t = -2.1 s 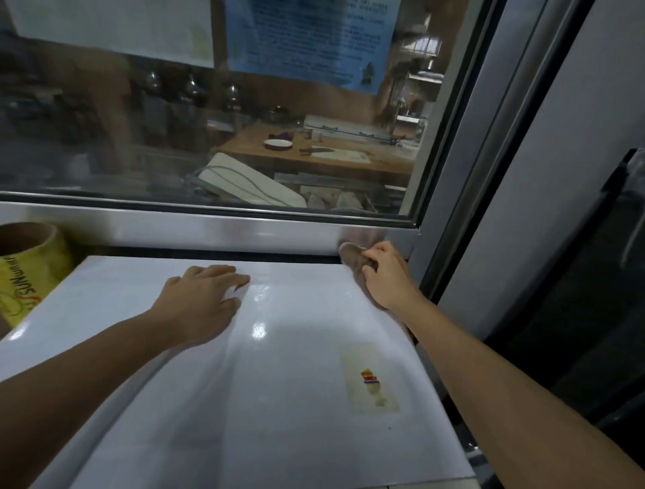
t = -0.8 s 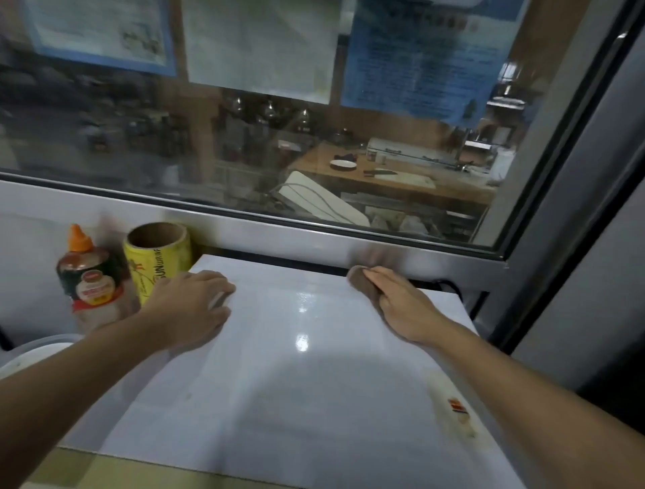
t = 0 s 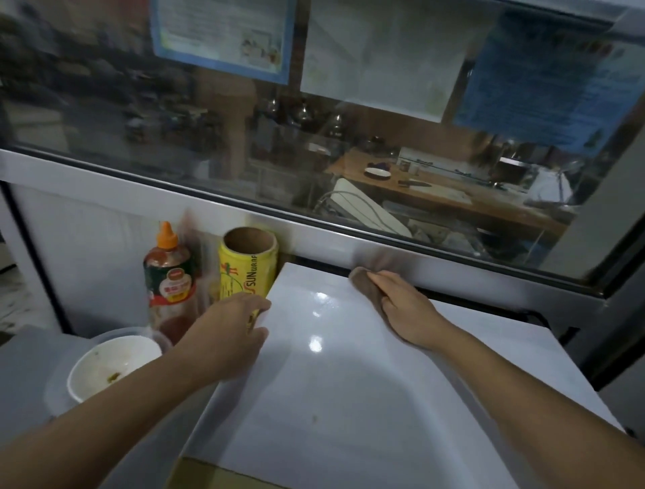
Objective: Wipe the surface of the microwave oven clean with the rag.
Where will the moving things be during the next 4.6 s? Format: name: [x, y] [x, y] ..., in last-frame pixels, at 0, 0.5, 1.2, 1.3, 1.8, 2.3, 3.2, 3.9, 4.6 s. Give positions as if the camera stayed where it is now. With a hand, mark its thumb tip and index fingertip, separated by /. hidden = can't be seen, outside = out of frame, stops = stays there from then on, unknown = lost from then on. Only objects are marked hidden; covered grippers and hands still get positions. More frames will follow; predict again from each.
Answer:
brown rag: [365, 283] [281, 278] [247, 354] [266, 322] [328, 336] [402, 357] [558, 406] outside [473, 399]
left hand: [272, 315]/[276, 290] [266, 322]/[268, 292] [224, 382]/[223, 339] [225, 381]/[226, 338] [248, 372]/[249, 323] [315, 369]/[331, 334] [434, 426]/[425, 413] [434, 434]/[428, 412] [357, 435]/[350, 405]
right hand: [378, 292]/[362, 272] [293, 284]/[276, 269] [271, 361]/[231, 345] [293, 329]/[254, 313] [356, 354]/[331, 330] [439, 385]/[400, 360] [599, 428]/[556, 387] outside [502, 433]/[463, 384]

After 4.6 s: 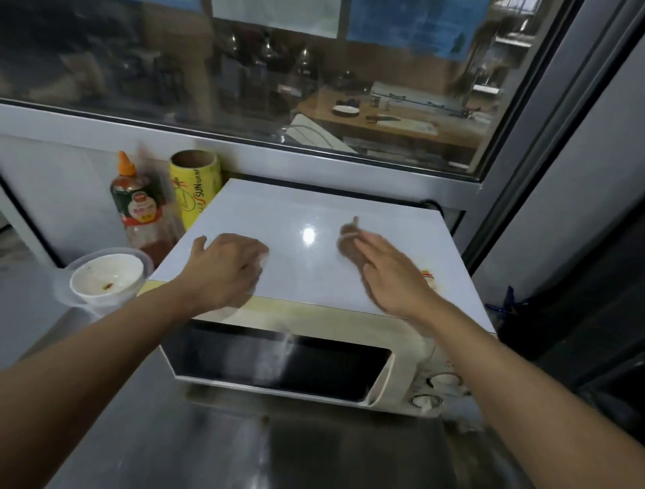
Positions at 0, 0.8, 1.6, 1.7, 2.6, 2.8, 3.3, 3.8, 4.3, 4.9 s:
brown rag: [351, 243] [223, 247] [212, 203] [211, 199] [148, 277] [154, 279] [157, 269] [252, 285] [374, 309] [428, 319]
left hand: [259, 257]/[265, 253] [175, 261]/[191, 250] [130, 292]/[128, 246] [123, 296]/[121, 248] [85, 330]/[94, 274] [96, 326]/[102, 271] [113, 329]/[113, 275] [162, 321]/[183, 274] [246, 336]/[273, 300] [312, 351]/[330, 311]
right hand: [366, 259]/[347, 237] [246, 266]/[220, 243] [224, 218]/[215, 200] [222, 212]/[213, 196] [150, 313]/[136, 273] [157, 308]/[157, 273] [144, 298]/[158, 264] [242, 306]/[261, 281] [368, 331]/[382, 300] [425, 334]/[436, 310]

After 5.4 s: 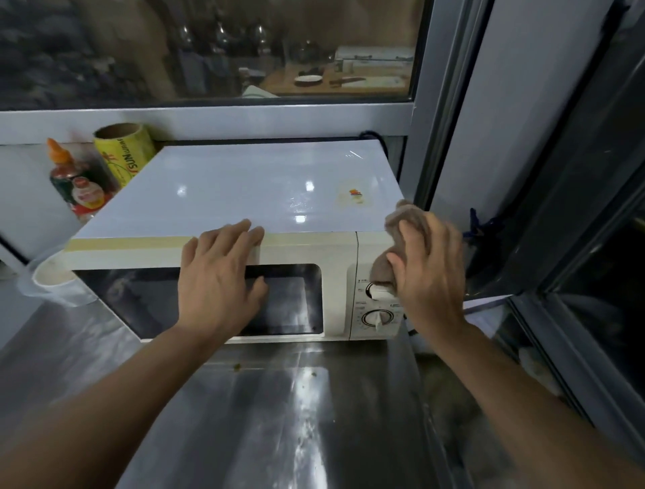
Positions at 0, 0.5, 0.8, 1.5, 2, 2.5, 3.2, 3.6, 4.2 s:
brown rag: [399, 234] [395, 237] [403, 243] [344, 251] [332, 302] [339, 308] [336, 347] [367, 259] [373, 265]
left hand: [259, 280]/[257, 234] [259, 280]/[253, 232] [258, 285]/[254, 233] [256, 292]/[255, 233] [259, 293]/[256, 233] [261, 288]/[256, 228] [260, 297]/[256, 233] [282, 301]/[291, 237] [283, 299]/[292, 236]
right hand: [395, 244]/[409, 220] [386, 252]/[405, 221] [388, 249]/[418, 225] [320, 271]/[356, 248] [326, 308]/[354, 294] [321, 307]/[354, 302] [341, 362]/[363, 337] [372, 273]/[386, 256] [368, 279]/[389, 261]

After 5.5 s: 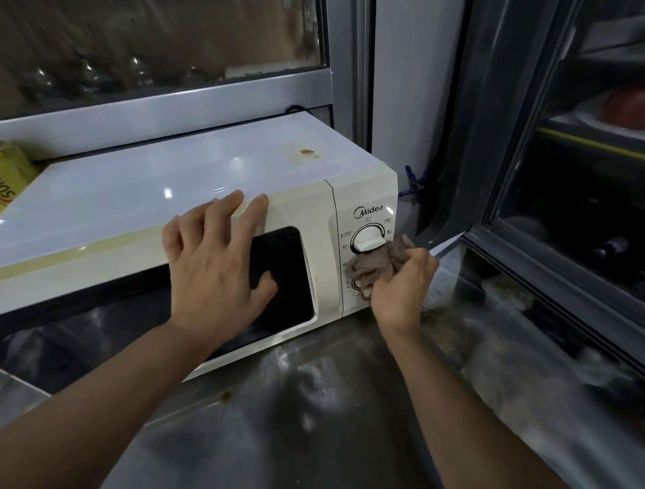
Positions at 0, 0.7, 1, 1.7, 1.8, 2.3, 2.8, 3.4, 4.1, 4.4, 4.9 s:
brown rag: [377, 264] [356, 272] [355, 307] [342, 317] [336, 334] [383, 273] [335, 326] [327, 326] [291, 232] [300, 251] [316, 293]
left hand: [266, 275]/[253, 201] [272, 272]/[254, 202] [269, 272]/[253, 200] [272, 267]/[254, 199] [270, 269]/[254, 199] [271, 269]/[253, 198] [270, 270]/[252, 198] [264, 276]/[254, 201] [170, 299]/[177, 223] [182, 301]/[178, 224] [190, 294]/[176, 219]
right hand: [389, 271]/[400, 250] [359, 282]/[356, 266] [373, 306]/[365, 293] [354, 317]/[350, 305] [352, 321]/[349, 314] [385, 271]/[386, 259] [350, 315]/[354, 309] [344, 314]/[348, 309] [295, 208]/[310, 201] [296, 244]/[320, 231] [311, 283]/[331, 277]

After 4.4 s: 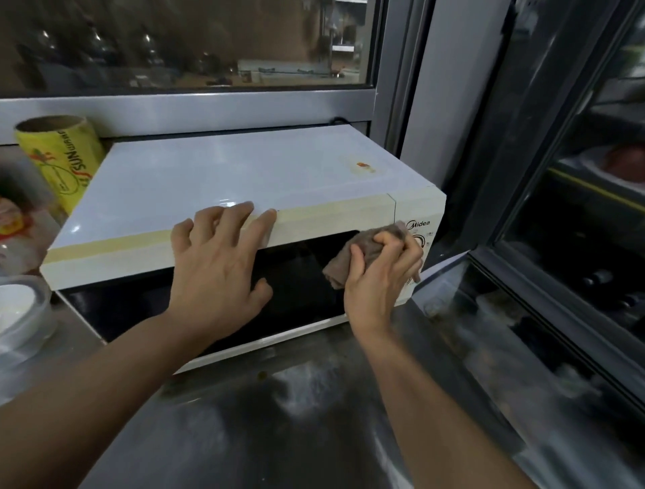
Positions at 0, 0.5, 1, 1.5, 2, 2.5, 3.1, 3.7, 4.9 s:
brown rag: [358, 252] [362, 290] [339, 336] [359, 320] [327, 258] [186, 294] [261, 290] [314, 303] [325, 323]
left hand: [262, 284]/[264, 217] [266, 279]/[260, 213] [267, 278]/[260, 213] [257, 293]/[255, 203] [92, 322]/[132, 242] [99, 322]/[135, 247] [118, 308]/[132, 244] [121, 301]/[130, 240] [125, 300]/[130, 238]
right hand: [354, 246]/[377, 237] [359, 281]/[376, 278] [350, 325]/[356, 318] [365, 325]/[369, 299] [333, 257]/[359, 240] [195, 298]/[185, 279] [263, 291]/[281, 278] [316, 305]/[343, 290] [326, 327]/[347, 311]

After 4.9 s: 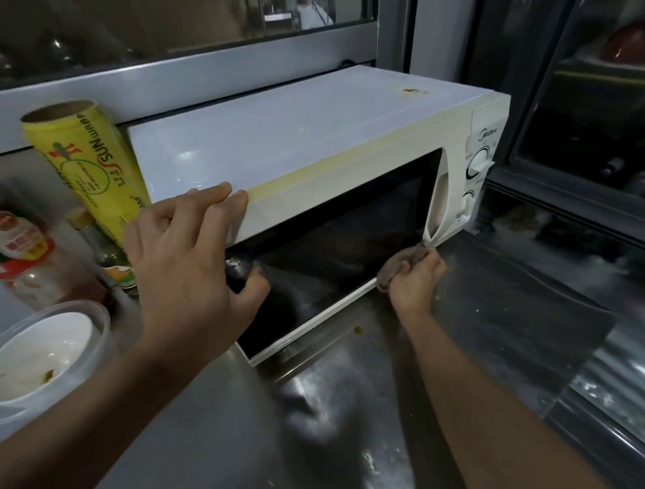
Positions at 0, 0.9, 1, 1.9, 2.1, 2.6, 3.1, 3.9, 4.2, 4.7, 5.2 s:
brown rag: [400, 264] [327, 312] [320, 318] [316, 311] [289, 295] [279, 331] [190, 272] [194, 290] [233, 339] [273, 353] [398, 273]
left hand: [254, 263]/[237, 196] [253, 272]/[240, 199] [246, 279]/[238, 193] [199, 314]/[200, 205] [190, 316]/[194, 204] [175, 323]/[183, 206] [126, 306]/[173, 199] [163, 310]/[178, 205] [183, 328]/[185, 206] [193, 329]/[186, 208] [211, 313]/[188, 207]
right hand: [404, 267]/[419, 247] [327, 319]/[351, 289] [319, 324]/[340, 294] [316, 312]/[332, 286] [300, 293]/[319, 261] [277, 327]/[287, 314] [178, 269]/[201, 259] [188, 283]/[206, 277] [221, 337]/[238, 332] [279, 341]/[288, 332] [406, 259]/[419, 252]

